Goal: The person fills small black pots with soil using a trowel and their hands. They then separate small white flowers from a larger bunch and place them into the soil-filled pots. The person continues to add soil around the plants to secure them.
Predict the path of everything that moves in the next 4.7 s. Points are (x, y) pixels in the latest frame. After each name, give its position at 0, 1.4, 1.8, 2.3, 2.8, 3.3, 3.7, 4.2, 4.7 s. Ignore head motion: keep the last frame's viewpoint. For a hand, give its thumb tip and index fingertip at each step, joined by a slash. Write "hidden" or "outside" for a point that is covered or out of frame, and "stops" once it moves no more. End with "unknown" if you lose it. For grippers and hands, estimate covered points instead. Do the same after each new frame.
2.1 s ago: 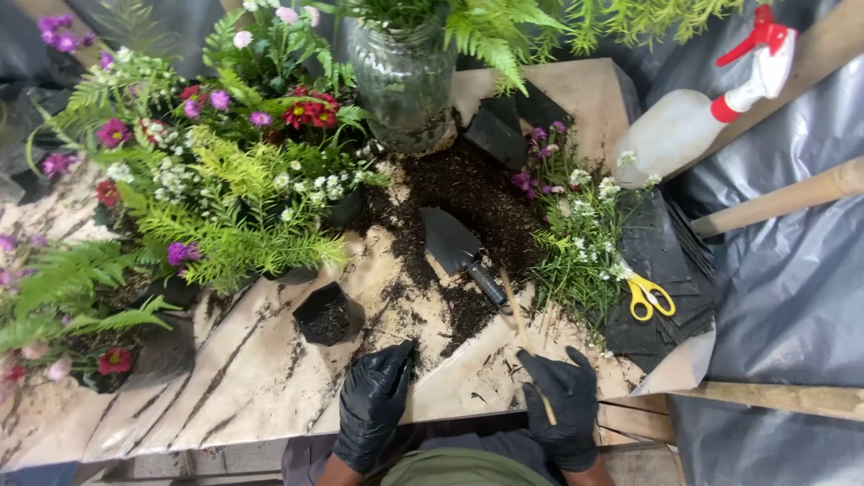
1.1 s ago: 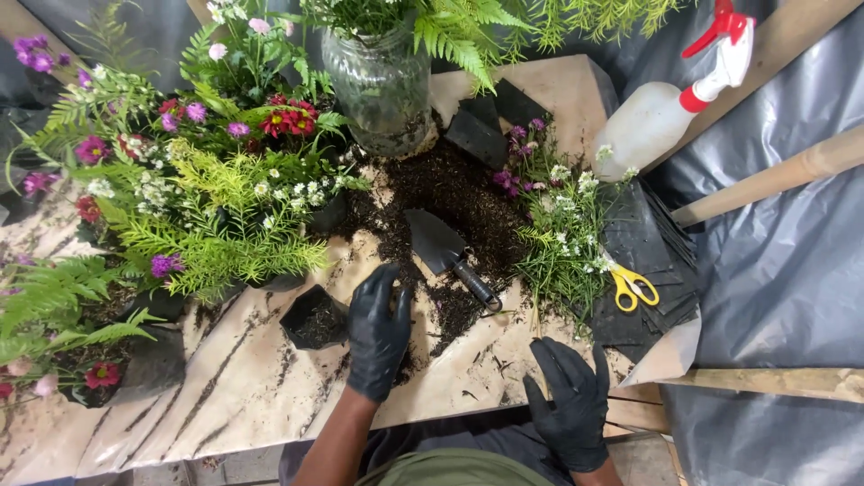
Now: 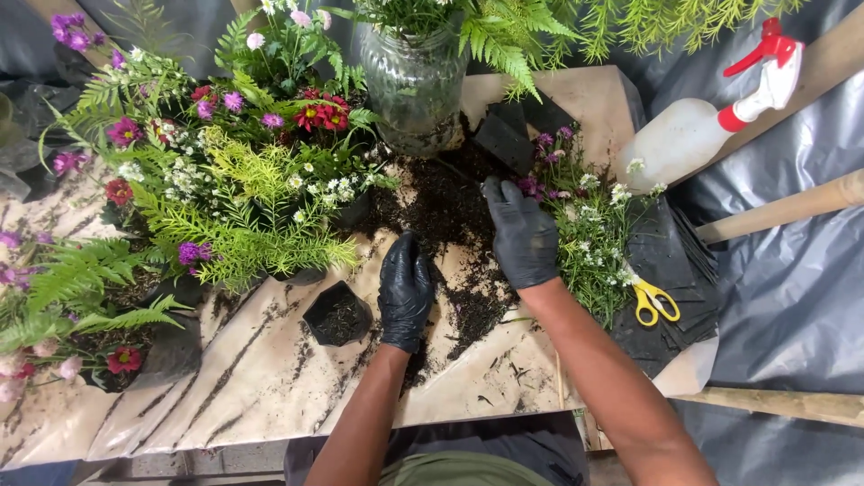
small black plastic pot: (337, 315) (337, 315) (337, 315) (337, 315) (383, 313) (394, 303) (408, 304) stops
black hand trowel: (478, 175) (486, 272) (486, 275) (467, 276) (485, 305) (459, 329) (431, 332) (527, 338) (488, 302)
left hand: (421, 257)/(415, 233) (456, 223)/(439, 204) (469, 281)/(462, 251) (318, 347)/(270, 319) (410, 333)/(343, 285) (388, 298)/(368, 275) (387, 288)/(383, 284) (359, 303)/(359, 295) (383, 301)/(377, 286)
right hand: (507, 219)/(488, 185) (475, 305)/(480, 274) (490, 312)/(495, 289) (493, 307)/(494, 278) (552, 323)/(539, 300) (529, 331)/(519, 310) (483, 321)/(478, 299) (586, 358)/(586, 336) (506, 350)/(515, 317)

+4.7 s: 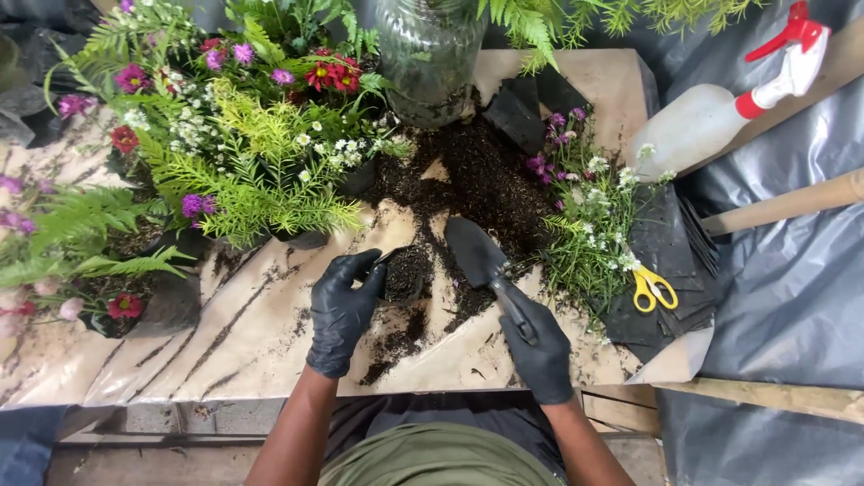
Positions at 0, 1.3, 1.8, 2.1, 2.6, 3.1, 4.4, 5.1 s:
small black plastic pot: (404, 274) (400, 267) (384, 279) (383, 282) (388, 282) (374, 288) stops
black hand trowel: (487, 269) (469, 256) stops
thin wooden stick: (552, 353) (552, 353) (552, 353) (552, 353) (552, 353) (552, 353) (597, 340) (399, 294)
left hand: (383, 268)/(377, 253) (394, 258)/(395, 248) (369, 272)/(365, 260) (371, 265)/(367, 253) (395, 314)/(388, 284) (368, 305)/(368, 294) (379, 305)/(377, 283) (382, 317)/(384, 310)
right hand: (502, 325)/(512, 292) (418, 296)/(409, 286) (405, 290)/(405, 284) (410, 294)/(400, 282) (417, 304)/(404, 283) (532, 319)/(529, 303) (636, 376)/(638, 368) (397, 286)/(390, 277)

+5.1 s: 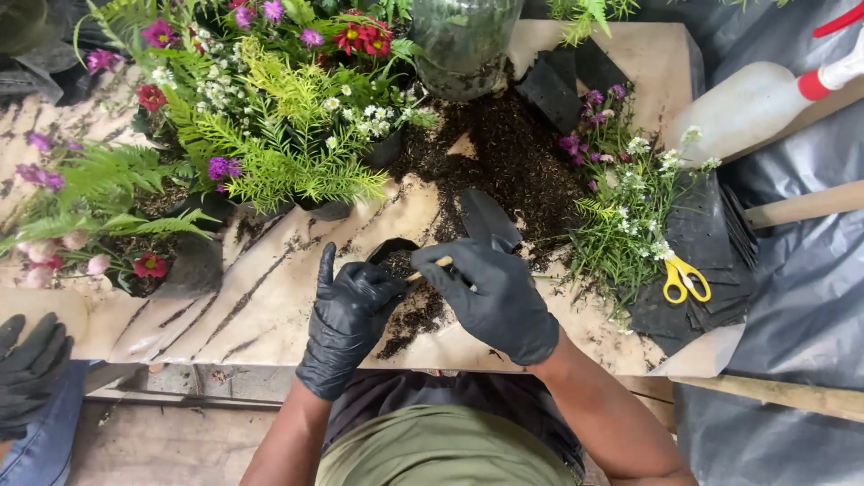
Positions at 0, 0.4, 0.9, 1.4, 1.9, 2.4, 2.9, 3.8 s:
thin wooden stick: (435, 267) (419, 250) (421, 260) (454, 254) (418, 254) (411, 256) (490, 270) (585, 324)
left hand: (402, 294)/(404, 287) (405, 290)/(401, 283) (412, 293)/(406, 284) (395, 249)/(398, 234) (394, 258)/(399, 253) (392, 253)/(395, 248) (408, 250)/(410, 241) (476, 303)/(476, 291)
right hand: (425, 262)/(417, 252) (404, 253)/(402, 255) (411, 259)/(406, 258) (450, 248)/(443, 247) (409, 247)/(403, 238) (401, 248)/(396, 247) (488, 275)/(480, 267) (582, 360)/(586, 337)

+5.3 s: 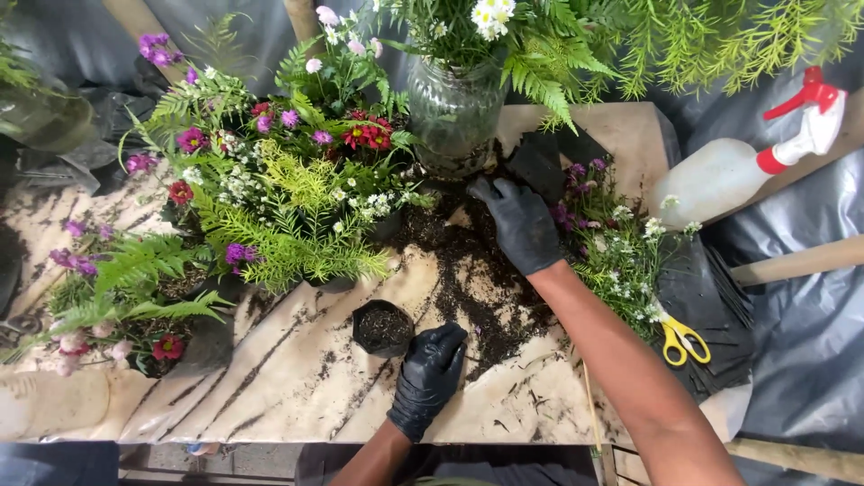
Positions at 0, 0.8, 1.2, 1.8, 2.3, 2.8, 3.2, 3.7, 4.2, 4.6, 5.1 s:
black hand trowel: (468, 189) (464, 202) (479, 227) (497, 227) (478, 246) (516, 337) (446, 302) (512, 350) (489, 324) (490, 287) (500, 278)
left hand: (461, 344)/(463, 331) (462, 342)/(463, 330) (463, 343)/(464, 331) (464, 342)/(466, 329) (462, 340)/(463, 328) (439, 328)/(439, 311) (436, 340)/(420, 309) (434, 242)/(412, 220) (465, 212)/(463, 207) (471, 235)/(465, 224) (492, 240)/(486, 229)
right hand: (507, 202)/(475, 182) (501, 204)/(481, 194) (522, 223)/(501, 215) (539, 235)/(520, 222) (523, 268)/(509, 247) (559, 381)/(560, 349) (485, 332)/(471, 297) (548, 403)/(540, 374) (504, 349)/(495, 333) (492, 318)/(498, 299) (502, 313)/(509, 292)

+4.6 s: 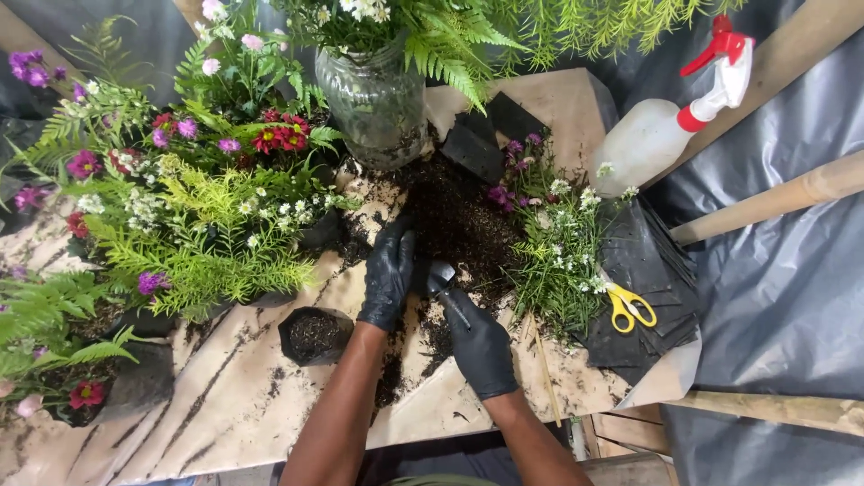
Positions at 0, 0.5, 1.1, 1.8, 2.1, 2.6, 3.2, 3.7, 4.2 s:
small black plastic pot: (315, 336) (315, 336) (315, 336) (326, 329) (389, 302) (371, 309) (385, 312) (403, 310) (403, 302)
black hand trowel: (439, 279) (450, 265) (435, 300) (412, 339) (445, 332) (417, 346) (411, 344) (393, 343) (431, 293)
left hand: (415, 228)/(410, 216) (437, 230)/(431, 220) (414, 295)/(403, 259) (357, 351)/(289, 303) (410, 327)/(350, 279) (350, 324)/(351, 270) (353, 315)/(376, 273) (375, 315)/(389, 277) (428, 299)/(413, 264)
right hand: (444, 312)/(450, 291) (455, 305)/(460, 282) (460, 332)/(465, 297) (480, 353)/(477, 319) (517, 348)/(509, 316) (509, 347)/(497, 316) (506, 342)/(491, 313) (486, 319)/(479, 296) (471, 311)/(471, 289)

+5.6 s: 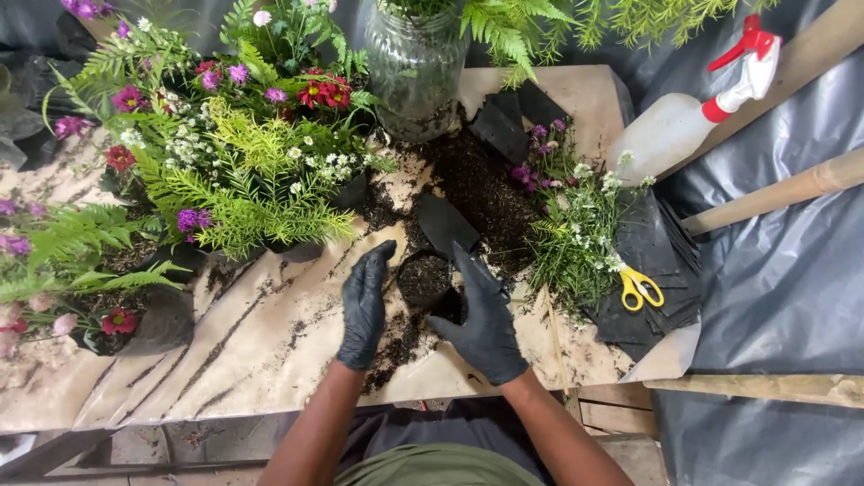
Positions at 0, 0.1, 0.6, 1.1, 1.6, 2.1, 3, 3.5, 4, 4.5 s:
left hand: (377, 252)/(390, 242) (387, 258)/(409, 240) (368, 263)/(401, 241) (387, 263)/(391, 248) (426, 265)/(419, 254) (413, 271)/(416, 251) (410, 260)/(413, 253) (398, 282)/(390, 266) (387, 269)/(383, 263) (383, 268)/(405, 248)
right hand: (423, 320)/(455, 248) (400, 313)/(434, 247) (407, 321)/(426, 256) (437, 303)/(446, 259) (428, 297)/(424, 281) (414, 263)/(413, 254) (427, 277)/(424, 269) (438, 311)/(434, 277) (423, 309)/(436, 248) (406, 309)/(422, 248)

